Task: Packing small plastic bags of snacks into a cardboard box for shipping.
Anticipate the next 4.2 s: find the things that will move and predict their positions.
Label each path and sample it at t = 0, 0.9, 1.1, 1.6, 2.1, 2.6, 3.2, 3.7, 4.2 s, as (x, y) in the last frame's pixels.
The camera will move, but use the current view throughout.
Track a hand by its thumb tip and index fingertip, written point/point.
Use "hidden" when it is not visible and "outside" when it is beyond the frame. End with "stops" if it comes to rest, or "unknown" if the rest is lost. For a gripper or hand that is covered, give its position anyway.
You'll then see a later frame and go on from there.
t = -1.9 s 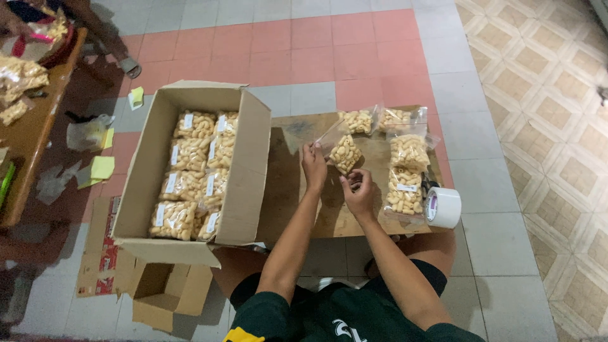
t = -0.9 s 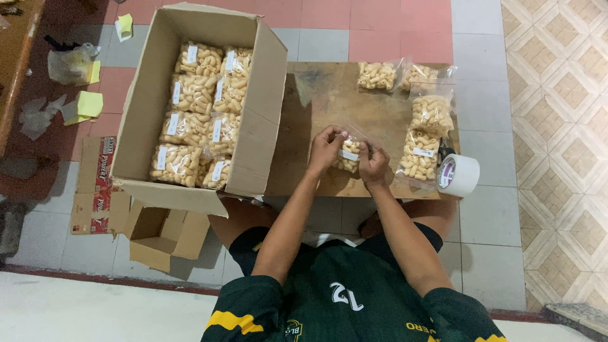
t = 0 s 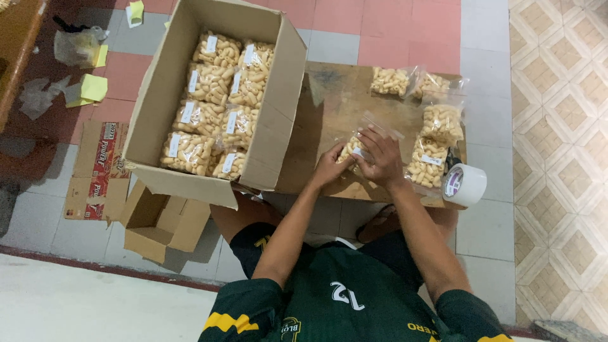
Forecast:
clear labeled snack bag: (359, 150) (351, 152) (349, 150) (355, 142) (358, 142) (359, 148) (356, 145) (301, 90) (224, 144)
left hand: (356, 156)/(353, 145) (349, 147)/(347, 141) (343, 146)/(341, 141) (351, 152)/(339, 131) (352, 158)/(342, 138) (343, 181)/(349, 153) (225, 141)/(217, 124) (168, 115)/(173, 93) (159, 122)/(154, 94)
right hand: (350, 154)/(357, 137) (355, 152)/(365, 137) (345, 154)/(364, 138) (357, 143)/(373, 136) (357, 150)/(378, 132) (359, 151)/(379, 142) (355, 150)/(373, 140) (301, 103)/(313, 68) (202, 145)/(206, 129)

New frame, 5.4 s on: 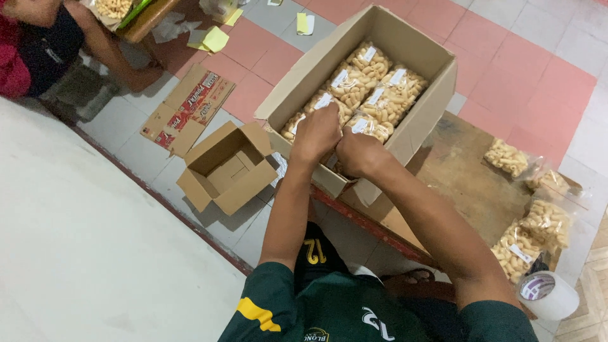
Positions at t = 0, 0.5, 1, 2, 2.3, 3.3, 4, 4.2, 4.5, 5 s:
clear labeled snack bag: (507, 158) (507, 158) (507, 158) (507, 158) (507, 158) (509, 155) (459, 210) (457, 222) (452, 217) (440, 229)
left hand: (335, 121)/(337, 116) (339, 128)/(331, 127) (342, 109)/(335, 118) (487, 204)/(502, 200) (487, 202)/(498, 200) (514, 182)/(534, 160) (459, 202)/(471, 194) (457, 213)/(468, 204) (458, 218)/(455, 196) (448, 212)/(457, 214)
right hand: (348, 166)/(351, 148) (343, 162)/(347, 148) (336, 148)/(340, 139) (468, 220)/(466, 218) (458, 218)/(457, 217) (447, 226)/(447, 226) (474, 227)/(501, 219) (473, 231)/(483, 216) (470, 225)/(465, 221) (466, 217)/(460, 214)

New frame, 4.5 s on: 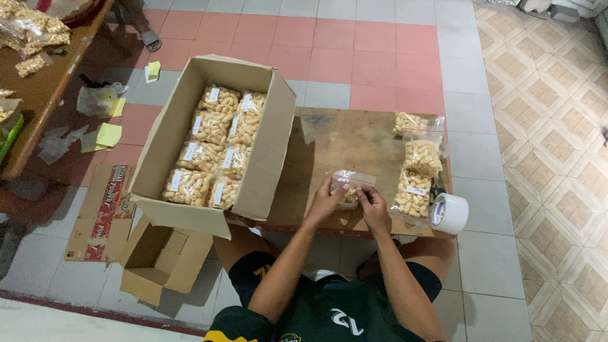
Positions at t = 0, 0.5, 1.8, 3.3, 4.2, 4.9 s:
clear labeled snack bag: (350, 191) (346, 206) (348, 206) (346, 204) (338, 208) (339, 221)
left hand: (349, 190)/(341, 174) (337, 190)/(346, 188) (346, 210)/(345, 193) (338, 199)/(336, 195) (340, 197)/(338, 194) (346, 214)/(345, 205)
right hand: (359, 191)/(356, 190) (355, 186)/(352, 186) (354, 193)/(363, 183) (368, 188)/(367, 187) (370, 188)/(380, 180) (336, 208)/(333, 192)

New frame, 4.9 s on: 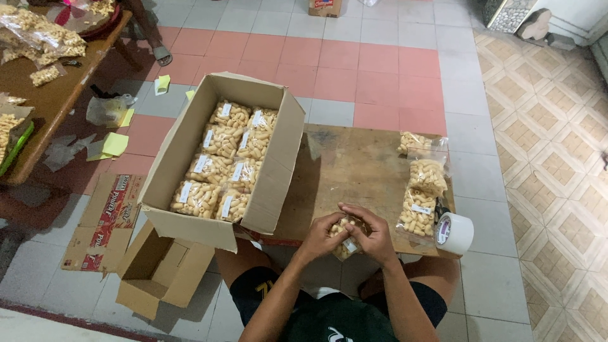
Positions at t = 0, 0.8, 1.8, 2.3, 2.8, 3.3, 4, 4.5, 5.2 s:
clear labeled snack bag: (347, 237) (343, 226) (349, 209) (341, 208) (337, 192) (338, 160) (183, 174) (178, 190) (193, 197)
left hand: (353, 229)/(352, 220) (339, 208)/(330, 208) (337, 198)/(336, 179) (323, 195)/(319, 193) (326, 197)/(313, 179) (306, 197)/(290, 164) (140, 199)/(128, 187) (160, 206)/(164, 190) (164, 203)/(171, 196)
right hand: (345, 223)/(342, 207) (340, 237)/(344, 198) (351, 217)/(365, 194) (342, 216)/(349, 199) (342, 196)/(349, 183) (331, 167)/(346, 149) (187, 180)/(183, 155) (180, 216)/(169, 174) (197, 213)/(173, 190)

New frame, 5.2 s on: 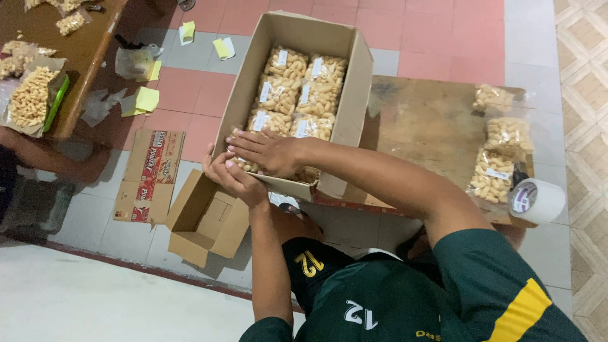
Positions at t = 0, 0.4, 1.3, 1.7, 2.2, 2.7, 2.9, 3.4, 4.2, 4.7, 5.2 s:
left hand: (228, 163)/(233, 156) (235, 173)/(242, 174) (238, 177)/(243, 179) (238, 180)/(242, 177) (242, 180)/(246, 181) (242, 179)/(245, 179) (242, 177)/(245, 178) (243, 168)/(242, 164) (456, 146)/(457, 139) (415, 161)/(419, 165) (408, 159)/(410, 163)
right hand: (256, 174)/(231, 150) (280, 161)/(263, 133) (396, 179)/(394, 172) (397, 180)/(393, 175) (398, 180)/(394, 175) (396, 184)/(393, 177) (393, 184)/(390, 175) (393, 186)/(389, 174) (403, 188)/(402, 173) (395, 182)/(400, 187) (407, 175)/(405, 170)

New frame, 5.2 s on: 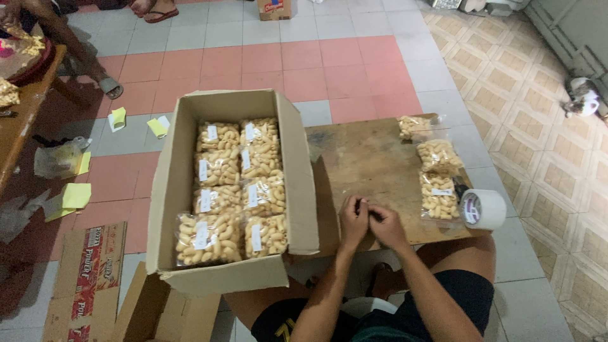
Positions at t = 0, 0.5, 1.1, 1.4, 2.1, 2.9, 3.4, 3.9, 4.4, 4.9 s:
clear labeled snack bag: (439, 156) (439, 156) (416, 155) (364, 185) (369, 207) (358, 206) (372, 202) (380, 208) (362, 175) (215, 166)
left hand: (361, 199)/(365, 201) (362, 198)/(362, 202) (362, 197)/(365, 198) (350, 193)/(355, 186) (362, 195)/(361, 191) (349, 194)/(349, 185) (361, 199)/(365, 186) (376, 227)/(369, 204) (349, 218)/(316, 188) (214, 207)/(176, 188)
right hand: (366, 214)/(362, 209) (410, 168)/(444, 146) (422, 175)/(431, 162) (375, 211)/(384, 196) (371, 188)/(373, 182) (347, 229)/(353, 201) (383, 222)/(375, 191) (389, 217)/(387, 164) (389, 194)/(386, 166) (226, 168)/(208, 157)

